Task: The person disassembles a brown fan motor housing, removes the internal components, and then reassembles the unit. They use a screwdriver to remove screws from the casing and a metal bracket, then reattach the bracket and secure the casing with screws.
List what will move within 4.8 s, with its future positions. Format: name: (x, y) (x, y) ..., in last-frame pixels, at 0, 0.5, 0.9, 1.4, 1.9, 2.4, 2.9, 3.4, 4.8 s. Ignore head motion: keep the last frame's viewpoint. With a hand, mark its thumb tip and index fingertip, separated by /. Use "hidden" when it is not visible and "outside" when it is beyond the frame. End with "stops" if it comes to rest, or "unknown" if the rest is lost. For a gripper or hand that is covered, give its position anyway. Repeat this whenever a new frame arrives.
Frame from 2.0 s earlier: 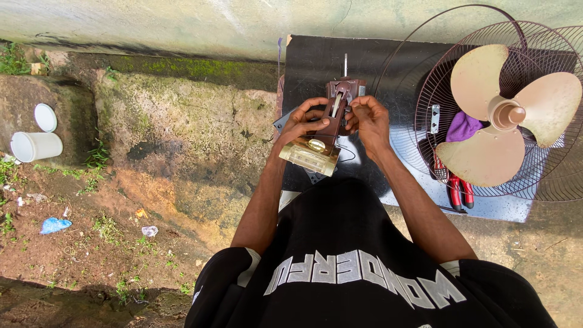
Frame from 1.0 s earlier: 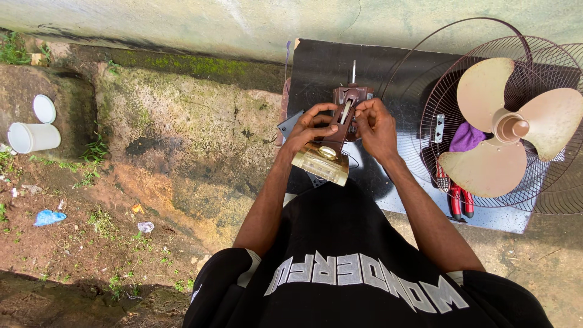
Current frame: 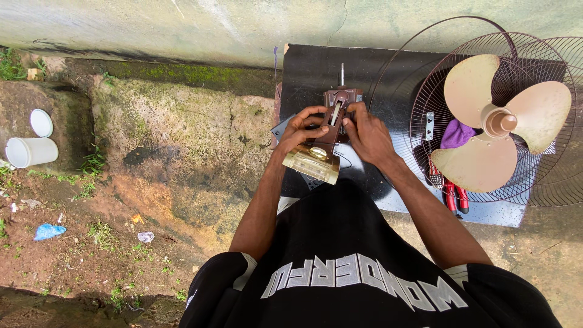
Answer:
brown fan motor assembly with gold control panel: (330, 133) (331, 133) (330, 130) (332, 131) (331, 132) (333, 125) (345, 141) (349, 140) (328, 89)
left hand: (326, 131)/(325, 109) (329, 133)/(328, 111) (328, 131)/(327, 108) (328, 132)/(327, 109) (328, 132)/(327, 111) (329, 130)/(330, 113) (346, 149)/(342, 117) (333, 128)/(322, 100) (302, 83)/(293, 47)
right hand: (348, 121)/(352, 114) (347, 119)/(352, 116) (348, 112)/(348, 122) (350, 108)/(349, 127) (350, 107)/(350, 126) (362, 107)/(346, 126) (365, 109)/(352, 115) (353, 130)/(361, 119) (327, 143)/(357, 110)

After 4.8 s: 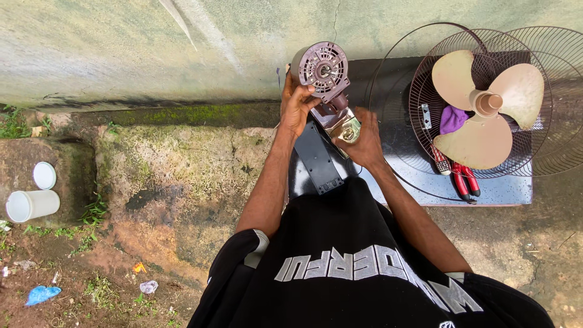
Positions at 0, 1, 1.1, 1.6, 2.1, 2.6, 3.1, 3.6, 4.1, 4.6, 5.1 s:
brown fan motor assembly with gold control panel: (330, 96) (334, 109) (335, 109) (347, 114) (345, 107) (345, 109) (341, 113) (338, 111) (340, 110) (317, 112) (321, 121)
dark grey plastic back cover: (316, 159) (316, 159) (316, 159) (316, 159) (316, 159) (316, 159) (321, 159) (316, 141) (323, 137) (304, 139) (305, 143)
left hand: (308, 90)/(297, 68) (275, 88)/(310, 76) (280, 88)/(309, 80) (300, 91)/(319, 85) (314, 83)/(322, 86) (315, 95)/(308, 96) (332, 152)/(292, 129) (322, 134)/(296, 114) (321, 127)/(321, 106) (305, 129)/(300, 111) (316, 135)/(302, 119)
right hand: (334, 142)/(356, 111) (356, 122)/(343, 110) (355, 129)/(353, 107) (361, 138)/(376, 116) (353, 130)/(372, 112) (354, 128)/(363, 118) (347, 134)/(356, 121) (339, 133)/(365, 112) (333, 133)/(369, 105) (313, 134)/(334, 96) (312, 144)/(336, 105)

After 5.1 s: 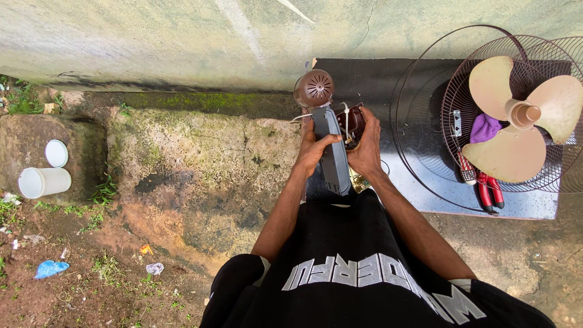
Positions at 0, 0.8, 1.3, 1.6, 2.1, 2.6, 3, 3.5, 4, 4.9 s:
brown fan motor assembly with gold control panel: (344, 123) (335, 108) (336, 109) (338, 108) (336, 109) (340, 121) (346, 124) stops
dark grey plastic back cover: (332, 151) (352, 154) (359, 152) (364, 151) (359, 151) (385, 143) (415, 134) (413, 120) (432, 104) (440, 126)
left hand: (337, 138)/(322, 118) (365, 140)/(335, 123) (349, 132)/(323, 112) (348, 129)/(334, 107) (347, 127)/(338, 107) (330, 122)/(335, 110) stops
right hand: (332, 147)/(362, 108) (353, 134)/(363, 105) (365, 122)/(362, 118) (367, 120)/(369, 115) (341, 166)/(375, 116) (379, 150)/(401, 108) (443, 122)/(401, 110) (423, 116)/(417, 109) (417, 133)/(447, 89) (477, 122)/(425, 102)

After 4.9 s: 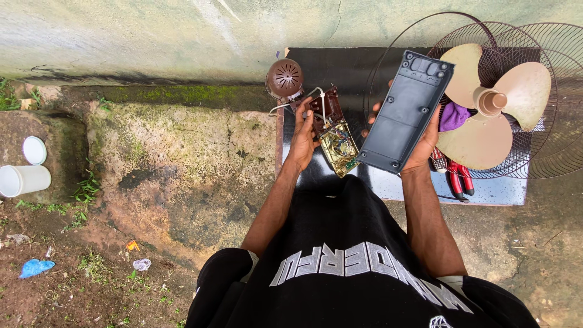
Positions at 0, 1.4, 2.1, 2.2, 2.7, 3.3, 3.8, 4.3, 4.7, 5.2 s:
brown fan motor assembly with gold control panel: (322, 112) (304, 100) stops
dark grey plastic back cover: (406, 111) (339, 131) stops
left hand: (308, 111)/(309, 99) (319, 116)/(311, 99) (318, 115)/(311, 98) (318, 115)/(311, 99) (316, 114)/(312, 98) (319, 116)/(313, 98) stops
right hand: (443, 106)/(393, 87) (326, 134)/(353, 107) (325, 134)/(351, 107) (325, 134)/(351, 106) (327, 134)/(352, 106) (326, 134)/(353, 105) (325, 135)/(352, 106) (325, 134)/(353, 104) (328, 134)/(352, 105) (327, 139)/(353, 104)

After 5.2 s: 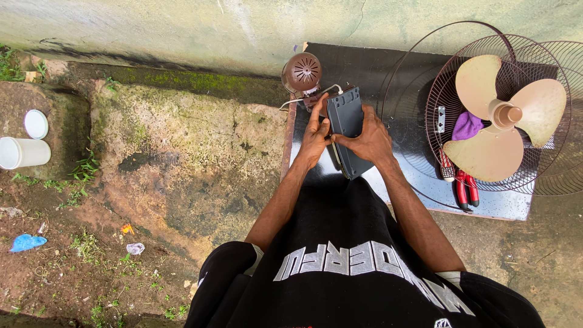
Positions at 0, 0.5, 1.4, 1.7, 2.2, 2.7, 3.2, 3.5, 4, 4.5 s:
brown fan motor assembly with gold control panel: (316, 97) (318, 99) (322, 105) (324, 103) (323, 109) (323, 107) (320, 109) (319, 109) (315, 104) (311, 99)
left hand: (329, 118)/(323, 97) (335, 123)/(316, 102) (335, 143)/(334, 144) (338, 153)/(339, 153) (340, 182)/(338, 178) (350, 198)/(362, 185) (344, 159)/(343, 144) (340, 147)/(343, 144) (331, 119)/(335, 113) (340, 129)/(333, 114)
right hand: (336, 139)/(364, 108) (339, 143)/(365, 105) (344, 140)/(366, 105) (348, 138)/(367, 105) (347, 145)/(359, 107) (347, 144)/(361, 105) (343, 145)/(359, 107) (342, 143)/(357, 106) (336, 140)/(359, 103) (359, 128)/(359, 121)

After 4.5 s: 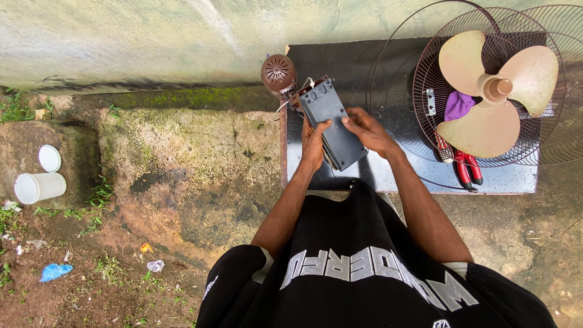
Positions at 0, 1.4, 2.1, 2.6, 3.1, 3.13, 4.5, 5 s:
brown fan motor assembly with gold control panel: (296, 98) (311, 103) (310, 102) (309, 99) (309, 98) (309, 98) (303, 100) (303, 99)
dark grey plastic back cover: (332, 124) (378, 105) (372, 113) stops
left hand: (328, 123)/(320, 110) (312, 109)/(333, 109) (307, 108)/(331, 109) (311, 106)/(333, 108) (312, 105)/(330, 105) (312, 104)/(332, 106) (304, 105)/(327, 104) (303, 105)/(327, 103)
right hand: (345, 120)/(347, 113) (371, 137)/(404, 117) (347, 147)/(347, 144) (346, 164)/(348, 167) (352, 177)/(350, 172) (356, 175)/(353, 169) (357, 160)/(355, 166) (373, 158)/(372, 146)

